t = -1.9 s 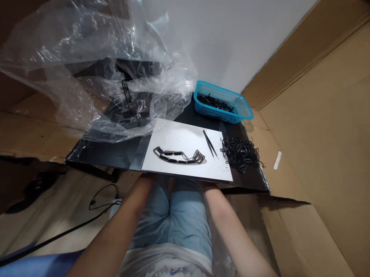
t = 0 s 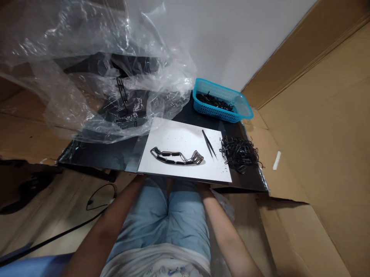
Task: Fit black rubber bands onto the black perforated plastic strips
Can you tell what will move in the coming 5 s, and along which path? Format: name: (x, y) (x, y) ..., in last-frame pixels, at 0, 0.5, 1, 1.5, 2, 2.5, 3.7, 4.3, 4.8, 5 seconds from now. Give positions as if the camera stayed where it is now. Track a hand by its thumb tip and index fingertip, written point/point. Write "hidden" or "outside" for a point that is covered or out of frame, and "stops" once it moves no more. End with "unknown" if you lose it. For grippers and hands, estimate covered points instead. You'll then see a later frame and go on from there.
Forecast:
black perforated strip: (176, 158) (176, 158) (176, 157) (174, 156) (187, 139) (200, 89) (203, 99) (206, 88) (208, 96) (208, 90)

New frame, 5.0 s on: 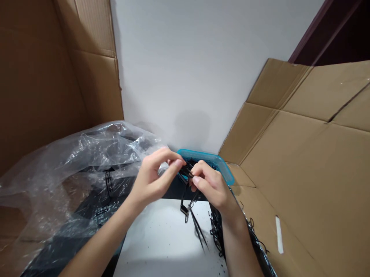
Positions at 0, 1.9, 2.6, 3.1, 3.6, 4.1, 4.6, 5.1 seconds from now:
black perforated strip: (187, 189) (179, 228) (169, 221) (175, 233) (182, 202) (179, 191) (182, 192) (185, 197)
right hand: (194, 177)/(195, 184) (243, 153)/(235, 155) (153, 239)/(151, 236) (181, 197)/(187, 195) (191, 190)/(192, 190) (189, 185)/(192, 188) (188, 180)/(191, 182) (189, 179)/(192, 184)

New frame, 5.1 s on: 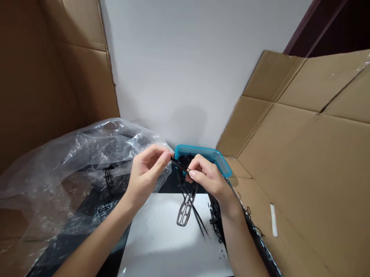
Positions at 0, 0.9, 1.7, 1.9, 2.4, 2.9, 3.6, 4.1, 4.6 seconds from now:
black perforated strip: (186, 190) (171, 212) (171, 212) (171, 212) (171, 212) (171, 212) (158, 211) (170, 207) (159, 211)
left hand: (173, 156)/(174, 161) (188, 178)/(191, 181) (153, 156)/(158, 151) (144, 153)/(151, 149) (138, 155)/(143, 154) (143, 157)/(151, 158) (144, 158)/(152, 160) (148, 160)/(154, 160) (161, 157)/(164, 161)
right hand: (189, 172)/(192, 177) (196, 179)/(195, 192) (218, 152)/(221, 163) (201, 165)/(206, 173) (172, 189)/(178, 194) (169, 193)/(174, 197) (159, 214)/(160, 206) (157, 218)/(154, 214) (162, 200)/(162, 198)

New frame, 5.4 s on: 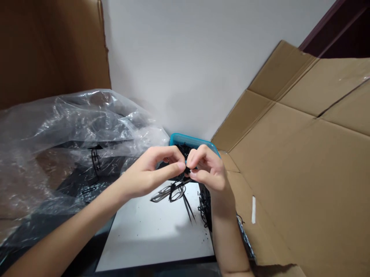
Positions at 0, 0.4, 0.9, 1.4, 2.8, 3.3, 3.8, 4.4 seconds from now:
black perforated strip: (176, 185) (179, 182) (178, 179) (140, 202) (140, 202) (156, 185) (190, 174) (191, 180)
left hand: (189, 167)/(184, 176) (187, 162)/(187, 170) (187, 162)/(184, 164) (175, 154)/(176, 154) (153, 139)/(159, 137) (167, 146)/(165, 147) (187, 162)/(182, 169) (191, 162)/(185, 185)
right hand: (189, 172)/(191, 168) (191, 168)/(194, 167) (188, 165)/(191, 164) (191, 162)/(183, 160) unknown

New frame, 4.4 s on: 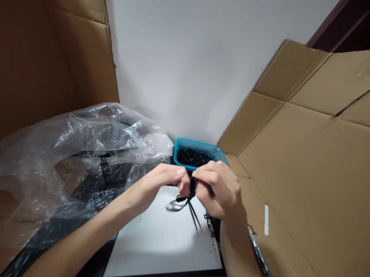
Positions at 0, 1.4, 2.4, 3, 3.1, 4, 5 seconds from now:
black perforated strip: (185, 195) (180, 199) (183, 184) (166, 208) (166, 208) (166, 208) (163, 209)
left hand: (190, 173)/(185, 196) (192, 182)/(188, 185) (179, 166)/(177, 170) (178, 171)/(183, 172) (181, 175)/(186, 176) (173, 164)/(177, 159) (171, 171)/(172, 170)
right hand: (200, 180)/(194, 185) (191, 188)/(195, 191) (187, 175)/(190, 179) (194, 177)/(188, 182) (193, 178)/(190, 186) (180, 201)/(180, 204) (177, 208)/(177, 212)

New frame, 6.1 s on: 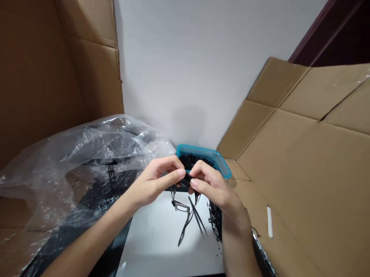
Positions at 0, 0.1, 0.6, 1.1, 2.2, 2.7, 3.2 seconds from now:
black perforated strip: (184, 200) (185, 195) (188, 191) (176, 176) (187, 193) (189, 186) (191, 190)
left hand: (187, 171)/(182, 181) (189, 172)/(185, 179) (184, 176)/(183, 173) (176, 158)/(172, 159) (188, 176)/(181, 185) (189, 177)/(184, 180) (188, 175)/(187, 181)
right hand: (190, 182)/(192, 182) (190, 182)/(193, 183) (191, 179)/(195, 178) (175, 178)/(173, 177) (187, 182)/(190, 184) (189, 180)/(192, 188) (189, 182)/(194, 184)

